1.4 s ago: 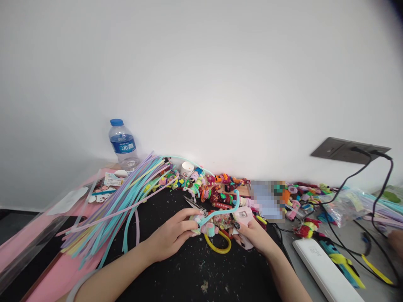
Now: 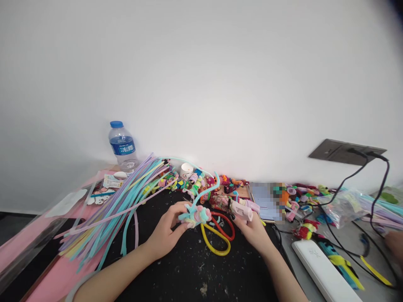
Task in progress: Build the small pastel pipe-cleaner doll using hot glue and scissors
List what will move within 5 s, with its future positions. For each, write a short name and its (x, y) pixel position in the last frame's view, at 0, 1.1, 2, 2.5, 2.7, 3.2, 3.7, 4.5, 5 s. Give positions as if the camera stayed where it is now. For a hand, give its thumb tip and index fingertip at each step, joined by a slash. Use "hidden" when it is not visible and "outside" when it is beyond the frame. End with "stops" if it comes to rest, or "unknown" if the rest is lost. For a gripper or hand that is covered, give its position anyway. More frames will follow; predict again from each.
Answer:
pastel pipe-cleaner doll: (196, 216) (203, 231) (199, 224) (198, 222) (198, 221) (197, 218) (196, 217) (194, 213) (195, 214)
pale pink hot glue gun: (237, 209) (228, 207) stops
left hand: (187, 221)/(187, 214) (194, 232)/(197, 220) (191, 220)/(187, 213) (190, 218)/(188, 212) (190, 217)/(187, 213) (189, 214)/(186, 210) (190, 211)/(186, 207) (190, 210)/(190, 204) (191, 211)/(190, 205)
right hand: (233, 217)/(232, 215) (227, 219)/(219, 218) (224, 219)/(218, 218) (222, 221)/(219, 220) (221, 222)/(218, 222) (218, 226)/(214, 228) (214, 231)/(209, 232) (213, 233)/(207, 229) (206, 238)/(200, 234)

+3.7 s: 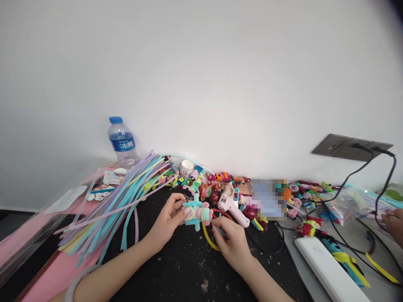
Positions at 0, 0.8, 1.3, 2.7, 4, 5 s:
pastel pipe-cleaner doll: (196, 213) (194, 209) (195, 210) (199, 213) (207, 224) (207, 227)
left hand: (190, 207)/(187, 203) (190, 206)/(190, 200) (192, 207)/(190, 201) (192, 218)/(195, 205) (191, 229)/(204, 224) (191, 234)/(202, 228)
right hand: (215, 227)/(210, 228) (214, 228)/(208, 225) (206, 233)/(201, 230) (214, 220)/(208, 218) (220, 220)/(215, 223) (220, 224)/(213, 223)

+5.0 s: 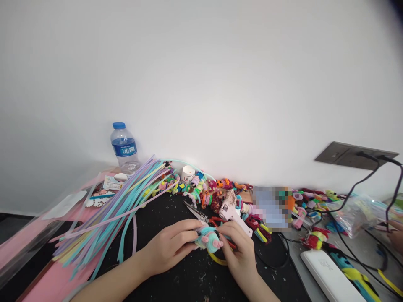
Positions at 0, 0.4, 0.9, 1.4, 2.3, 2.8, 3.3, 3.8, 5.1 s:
pastel pipe-cleaner doll: (208, 238) (205, 235) (204, 232) (204, 230) (202, 234) (202, 236) (204, 243) (206, 247) (185, 208)
left hand: (191, 246)/(203, 240) (192, 244)/(200, 233) (194, 241)/(198, 225) (196, 240)/(199, 223) (201, 243)/(196, 225) (193, 239)/(198, 231) (191, 240)/(203, 238) (193, 244)/(208, 244) (185, 216)/(182, 201)
right hand: (221, 235)/(214, 234) (221, 234)/(212, 233) (221, 231)/(215, 234) (221, 231)/(216, 234) (220, 232)/(216, 237) (219, 235)/(213, 235) (222, 234)/(220, 239) (226, 231)/(225, 238) (238, 222)/(237, 211)

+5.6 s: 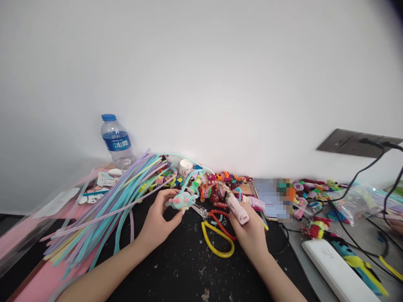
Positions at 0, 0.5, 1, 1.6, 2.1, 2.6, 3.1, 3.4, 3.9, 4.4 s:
pastel pipe-cleaner doll: (183, 201) (185, 203) (184, 203) (184, 206) (183, 205) (187, 210) (189, 215) (189, 215) (187, 212) (186, 210)
pale pink hot glue gun: (234, 206) (227, 217) (225, 219) (223, 218) (224, 218) (225, 218) (223, 221) (223, 220) (224, 218) (224, 213)
left hand: (181, 208)/(178, 195) (183, 210)/(181, 197) (182, 208)/(180, 196) (181, 211)/(179, 199) (180, 211)/(178, 199) (182, 214)/(184, 204) (183, 217)/(189, 208) (183, 216)/(188, 208) (182, 214)/(185, 206) (182, 212)/(183, 204)
right hand: (231, 212)/(230, 206) (223, 224)/(223, 225) (222, 222)/(218, 221) (219, 226)/(217, 225) (218, 227)/(218, 228) (220, 228)/(221, 234) (220, 233)/(224, 221) (219, 232)/(222, 220) (219, 227)/(218, 221) (222, 222)/(215, 218)

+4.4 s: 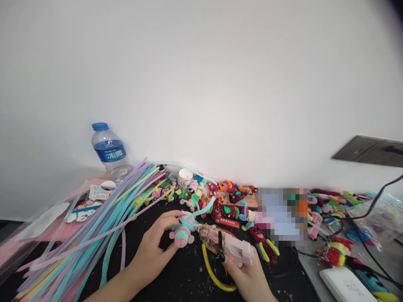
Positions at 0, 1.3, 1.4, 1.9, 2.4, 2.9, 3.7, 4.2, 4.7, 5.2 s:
pastel pipe-cleaner doll: (183, 233) (182, 230) (182, 230) (179, 226) (190, 241) (200, 264) (195, 249) (194, 245) stops
pale pink hot glue gun: (227, 245) (227, 244) (227, 244) (231, 242) (235, 220) (234, 230) stops
left hand: (179, 235)/(180, 226) (180, 236)/(178, 223) (181, 236)/(178, 223) (179, 233)/(174, 214) (181, 244)/(186, 234) (187, 260)/(201, 259) (186, 254)/(192, 241) (191, 256)/(193, 235) (194, 256)/(193, 234) (195, 254)/(194, 233)
right hand: (225, 253)/(217, 243) (221, 254)/(224, 263) (221, 253)/(222, 261) (225, 249)/(221, 248) (241, 231)/(242, 212) (232, 258)/(220, 240) (222, 261)/(217, 263) (221, 260)/(212, 254) (218, 259)/(209, 259) (218, 258)/(206, 257)

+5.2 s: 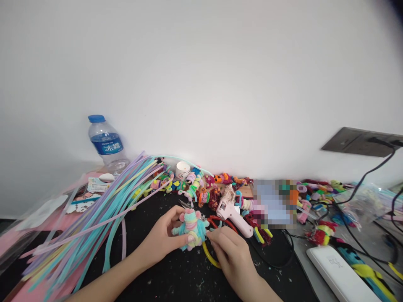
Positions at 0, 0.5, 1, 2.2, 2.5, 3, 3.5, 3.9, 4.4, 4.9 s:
pastel pipe-cleaner doll: (192, 229) (192, 229) (193, 228) (192, 236) (192, 237) (192, 239) (191, 241) (190, 242) (189, 246) (189, 248)
left hand: (194, 237)/(192, 218) (194, 236)/(193, 217) (194, 235)/(193, 217) (194, 246)/(198, 228) (193, 246)/(197, 229) (193, 247)/(199, 230) (192, 247)/(196, 233) (193, 248)/(195, 234) (193, 251)/(194, 238) (194, 255)/(196, 235)
right hand: (214, 239)/(204, 238) (214, 239)/(203, 238) (215, 237)/(207, 231) (216, 236)/(206, 234) (215, 236)/(205, 235) (215, 237)/(204, 235) (213, 237)/(202, 235) (213, 238)/(201, 236) (215, 234)/(216, 239) (218, 233)/(218, 239)

